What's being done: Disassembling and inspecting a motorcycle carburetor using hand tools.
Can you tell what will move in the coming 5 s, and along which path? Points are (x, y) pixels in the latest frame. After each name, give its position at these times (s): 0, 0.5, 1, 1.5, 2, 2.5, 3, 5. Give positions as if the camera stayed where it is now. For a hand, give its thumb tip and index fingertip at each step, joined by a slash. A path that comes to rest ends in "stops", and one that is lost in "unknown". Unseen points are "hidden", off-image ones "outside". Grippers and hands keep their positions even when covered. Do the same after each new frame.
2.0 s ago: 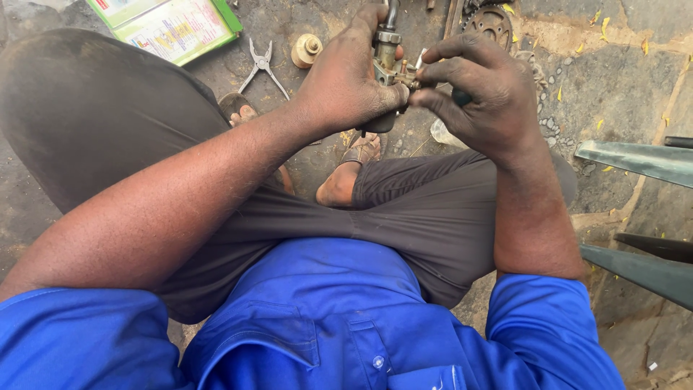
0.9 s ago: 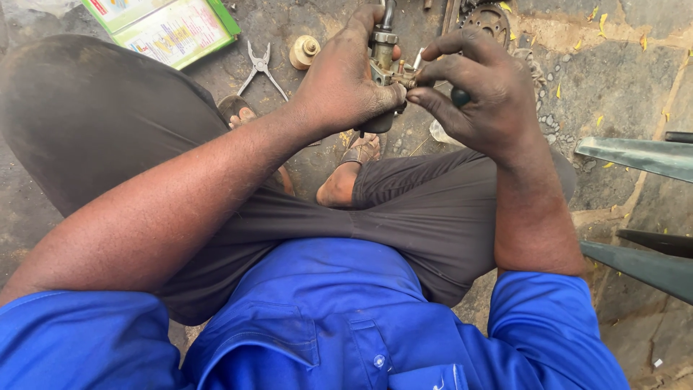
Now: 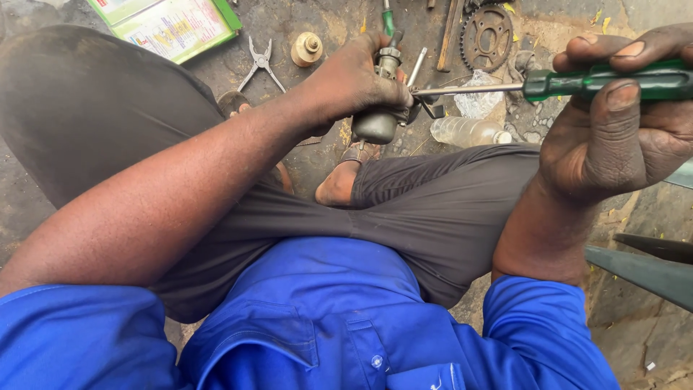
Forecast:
metal motorcycle carburetor: (382, 92) (381, 94) (377, 93) (374, 88) (374, 88) (372, 85) (369, 76) hidden
slim green-handled screwdriver: (558, 85) (558, 85) (549, 87) (540, 85) (543, 83) (534, 80) (533, 79) (415, 74)
left hand: (404, 103)/(395, 44) (409, 112)/(393, 43) (403, 112)/(385, 39) (403, 105)/(387, 44) (402, 104)/(387, 41) (401, 102)/(381, 38) (396, 94)/(369, 14) unknown
right hand: (625, 79)/(640, 51) (630, 78)/(627, 57) (575, 87)/(659, 37) (535, 82)/(656, 10) (543, 97)/(653, 27) (546, 87)/(646, 27) (538, 87)/(642, 30) (420, 74)/(404, 56)

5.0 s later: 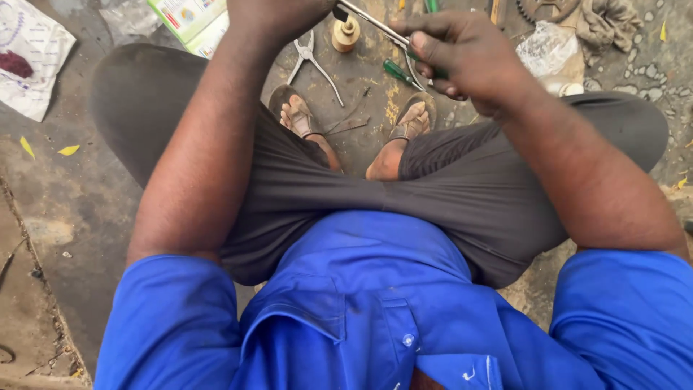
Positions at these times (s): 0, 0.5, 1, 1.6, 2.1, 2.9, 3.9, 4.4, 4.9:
metal motorcycle carburetor: hidden hidden hidden (372, 76) (387, 55) (373, 63) (382, 36) (371, 7) outside
slim green-handled screwdriver: (409, 46) (399, 37) outside (467, 8) outside (376, 38) (347, 88) (342, 94) (327, 99)
thick green-handled screwdriver: (409, 80) (409, 80) (409, 80) (409, 80) (409, 80) (409, 80) (409, 80) (409, 80) (367, 68)
right hand: (414, 44)/(396, 31) (396, 57)/(383, 35) (448, 27)/(438, 24) (419, 28)/(426, 29) outside/(447, 0) (408, 54)/(409, 26) outside/(432, 11) (378, 105)/(376, 101) (395, 75)/(394, 60)

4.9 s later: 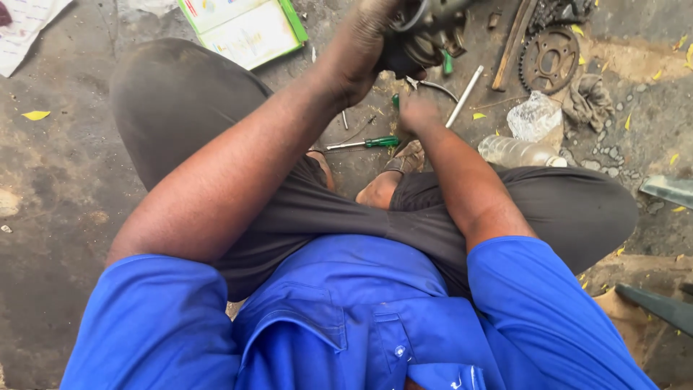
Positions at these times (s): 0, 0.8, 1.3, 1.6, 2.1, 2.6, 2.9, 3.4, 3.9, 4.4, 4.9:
metal motorcycle carburetor: (424, 28) (414, 7) (418, 37) (417, 39) (414, 39) (404, 37) (406, 35) (404, 34) (408, 32) stops
thick green-handled screwdriver: (398, 105) (421, 85) (568, 62) (574, 63) (572, 60) (550, 60) (549, 59) (541, 60) (539, 49) (554, 66) (552, 65)
left hand: outside/(426, 2) outside outside/(430, 17) outside/(431, 21) outside/(428, 22) outside/(417, 22) outside/(412, 9) outside/(409, 11) outside/(410, 11) outside/(412, 12) outside/(420, 17)
right hand: (405, 110)/(406, 96) (421, 104)/(419, 67) (566, 58)/(672, 33) (567, 59)/(669, 42) (570, 62)/(662, 46) (577, 62)/(634, 30) (572, 63)/(619, 36) (562, 75)/(615, 24) (560, 84)/(608, 33) (585, 80)/(606, 64) (580, 79)/(600, 63)

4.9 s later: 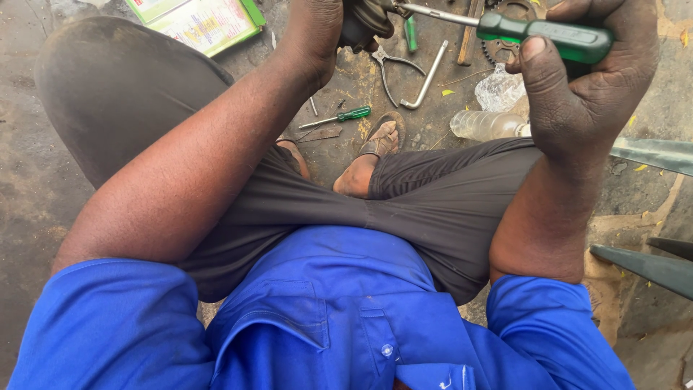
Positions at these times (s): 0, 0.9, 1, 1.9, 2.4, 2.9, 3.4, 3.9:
metal motorcycle carburetor: (366, 13) (366, 14) (365, 12) (367, 14) (383, 25) (383, 27) (376, 23) (384, 27)
thick green-handled screwdriver: (505, 28) (500, 24) (498, 23) (508, 25) (454, 57) (442, 57) (453, 53) (437, 63)
left hand: outside outside outside outside outside/(383, 4) outside/(387, 15) outside/(378, 2) outside/(387, 28)
right hand: (538, 46)/(556, 28) (530, 27)/outside (534, 35)/outside (547, 37)/outside (412, 51)/(432, 31) (401, 53)/(417, 42) (410, 44)/(424, 44) (397, 50)/(410, 46)

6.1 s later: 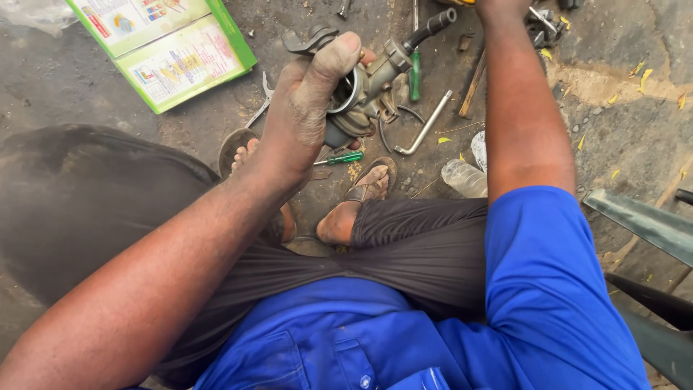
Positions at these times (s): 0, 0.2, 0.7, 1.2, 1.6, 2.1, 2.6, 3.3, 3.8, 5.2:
metal motorcycle carburetor: (363, 89) (361, 92) (367, 85) (377, 100) (383, 108) (389, 115) (392, 118) (392, 124) (396, 125) (385, 107)
thick green-handled screwdriver: hidden hidden (540, 60) (493, 191) (455, 179) (447, 182) (444, 183) (439, 181) (482, 164) (514, 199)
small brass screw: hidden hidden hidden (435, 153) (409, 144) (406, 150) hidden hidden hidden (405, 163)
left hand: (345, 37)/(370, 66) (337, 40)/(367, 69) (360, 34)/(378, 66) (363, 55)/(396, 78) (375, 59)/(421, 86) (391, 70)/(413, 97) (398, 77)/(412, 98) (408, 88)/(412, 106) (409, 83)/(412, 106) (387, 61)/(416, 100)

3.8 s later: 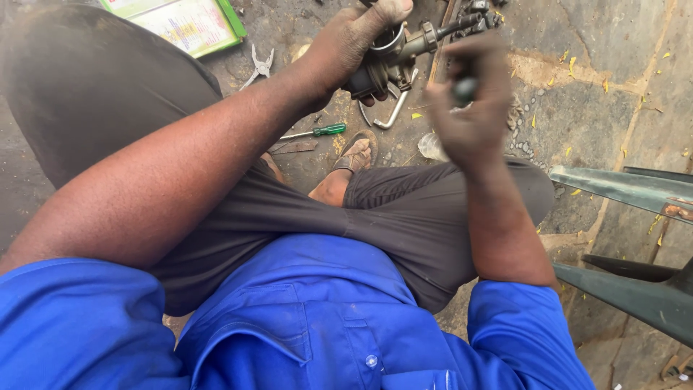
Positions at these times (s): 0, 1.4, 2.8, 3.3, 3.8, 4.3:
metal motorcycle carburetor: (388, 55) (378, 43) (374, 35) stops
thick green-handled screwdriver: (463, 89) (493, 88) (483, 77) (482, 69) stops
small brass screw: hidden (398, 64) (396, 55) stops
left hand: (401, 2)/(401, 44) outside/(404, 45) outside/(384, 25) outside/(385, 26) outside/(383, 26) outside/(388, 30)
right hand: (438, 81)/(448, 59) (524, 93)/(572, 91) (495, 84)/(556, 51) (493, 73)/(560, 36) (492, 76)/(564, 32) (482, 73)/(552, 36)

